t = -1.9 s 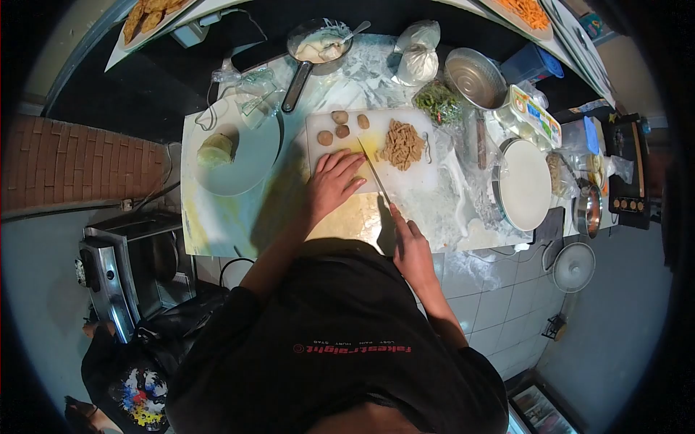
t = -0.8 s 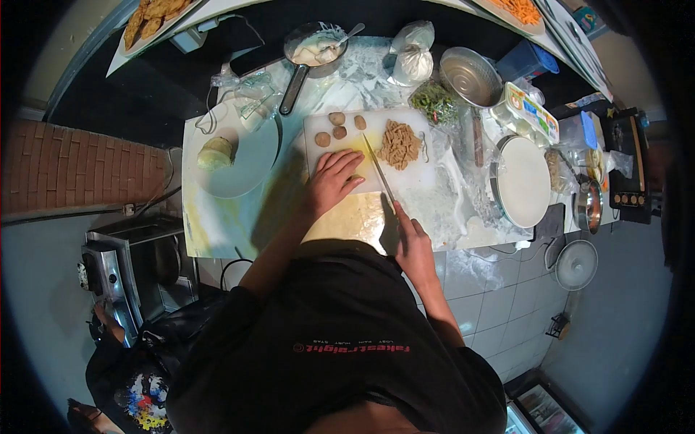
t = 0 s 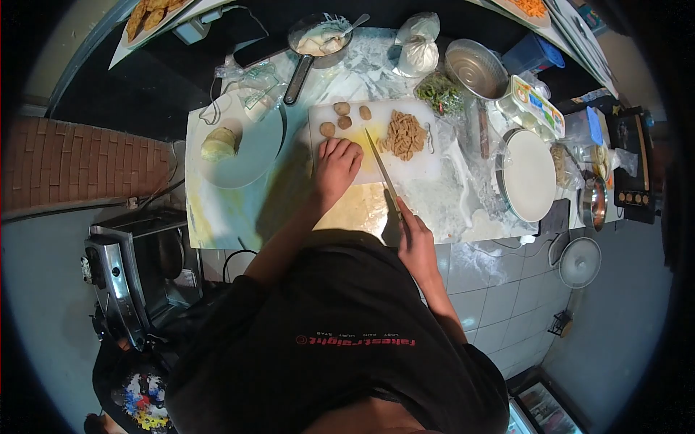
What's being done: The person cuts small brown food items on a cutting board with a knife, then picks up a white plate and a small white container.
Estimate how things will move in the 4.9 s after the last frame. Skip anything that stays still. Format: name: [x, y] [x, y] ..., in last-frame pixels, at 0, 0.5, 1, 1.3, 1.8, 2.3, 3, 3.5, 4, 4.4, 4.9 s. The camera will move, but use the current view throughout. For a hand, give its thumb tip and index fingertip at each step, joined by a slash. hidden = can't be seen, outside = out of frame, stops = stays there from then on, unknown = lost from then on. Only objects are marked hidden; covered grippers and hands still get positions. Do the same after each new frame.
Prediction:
small brown meatball: hidden [361, 150] [362, 148] [361, 149] [360, 151] [359, 151] [358, 150] [358, 150] [353, 155] stops
left hand: [360, 158]/[359, 153] [361, 154]/[363, 146] [362, 152]/[365, 147] [364, 155]/[363, 149] [364, 153]/[362, 149] [364, 153]/[362, 150] [364, 152]/[360, 149] [364, 152]/[361, 149] [358, 145]/[360, 141] [344, 165]/[343, 153] [352, 168]/[353, 157]

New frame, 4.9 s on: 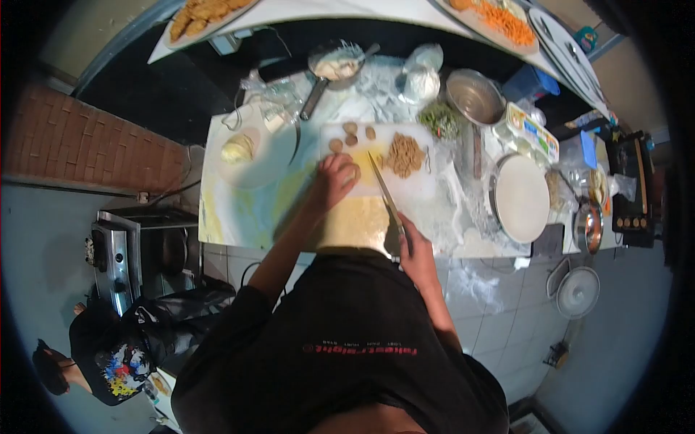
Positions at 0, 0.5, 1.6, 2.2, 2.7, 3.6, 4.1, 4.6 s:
small brown meatball: [353, 173] hidden hidden [360, 161] [363, 166] stops
left hand: [354, 182]/[356, 171] [353, 181]/[356, 172] [360, 177]/[360, 165] [364, 175]/[363, 164] stops
right hand: [403, 237]/[401, 212] [391, 225]/[395, 218] [398, 222]/[399, 221] [395, 228]/[393, 229] stops

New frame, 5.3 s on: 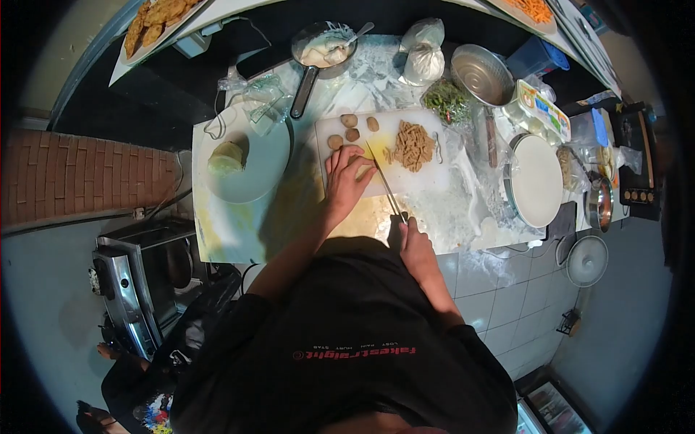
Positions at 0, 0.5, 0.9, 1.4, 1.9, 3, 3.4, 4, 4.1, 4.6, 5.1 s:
long kitchen knife with black handle: [389, 192] [396, 193] [407, 181] [400, 186] [392, 190] [389, 190] [394, 189] [406, 186] [400, 193] [398, 190] [400, 186]
right hand: [401, 224]/[408, 226] [408, 220]/[419, 223] [416, 217]/[423, 222] [414, 218]/[416, 223] [407, 222]/[414, 228] [403, 221]/[412, 223] [413, 213]/[412, 211] [420, 222]/[424, 225] [416, 224]/[420, 225] [413, 221]/[418, 226] [415, 218]/[416, 222]

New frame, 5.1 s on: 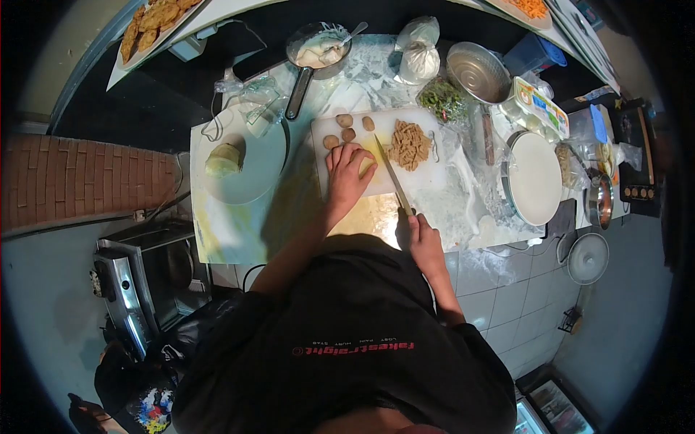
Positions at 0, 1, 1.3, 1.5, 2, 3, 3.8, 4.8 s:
long kitchen knife with black handle: [396, 186] [396, 187] [393, 189] [392, 188] [385, 191] stops
small brown meatball: [371, 162] [358, 168] [354, 170] [360, 168] stops
left hand: [374, 167]/[371, 158] [354, 174]/[347, 169] [351, 175]/[351, 167] [361, 175]/[358, 166] stops
right hand: [411, 217]/[413, 222] [412, 220]/[412, 222] [408, 219]/[410, 221] [408, 221]/[409, 223] [402, 225]/[405, 228] [399, 226]/[406, 230] [397, 221]/[402, 221] [404, 224]/[410, 227]

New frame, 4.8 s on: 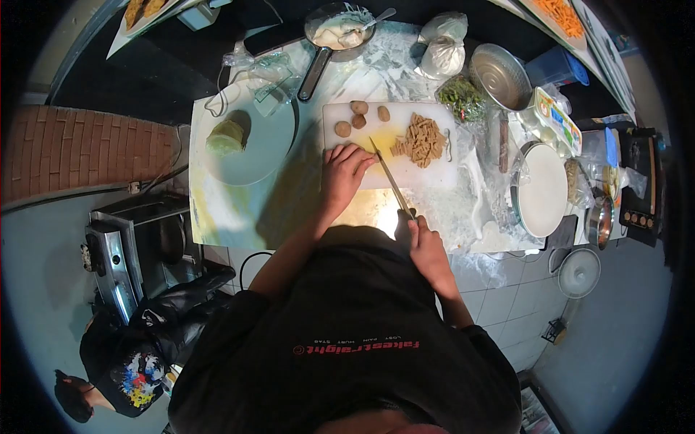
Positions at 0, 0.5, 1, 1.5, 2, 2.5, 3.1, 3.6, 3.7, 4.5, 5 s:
long kitchen knife with black handle: [394, 187] [394, 186] [392, 186] [399, 185] [414, 192] [405, 187] [394, 192] [400, 194] [399, 193] [396, 186] [395, 186]
left hand: [372, 162]/[369, 159] [373, 163]/[369, 159] [363, 156]/[363, 156] [360, 157]/[355, 149] [388, 169]/[380, 155] [362, 167]/[356, 157] [362, 165]/[356, 156] [379, 167]/[373, 155] [378, 167]/[373, 155] unknown
right hand: [410, 222]/[416, 225] [411, 223]/[415, 227] [409, 224]/[414, 227] [414, 224]/[417, 227] [430, 228]/[428, 230] [420, 223]/[421, 226] [411, 223]/[413, 226] [415, 228]/[417, 228] [413, 227]/[417, 227] [410, 224]/[415, 225] [408, 224]/[415, 226]

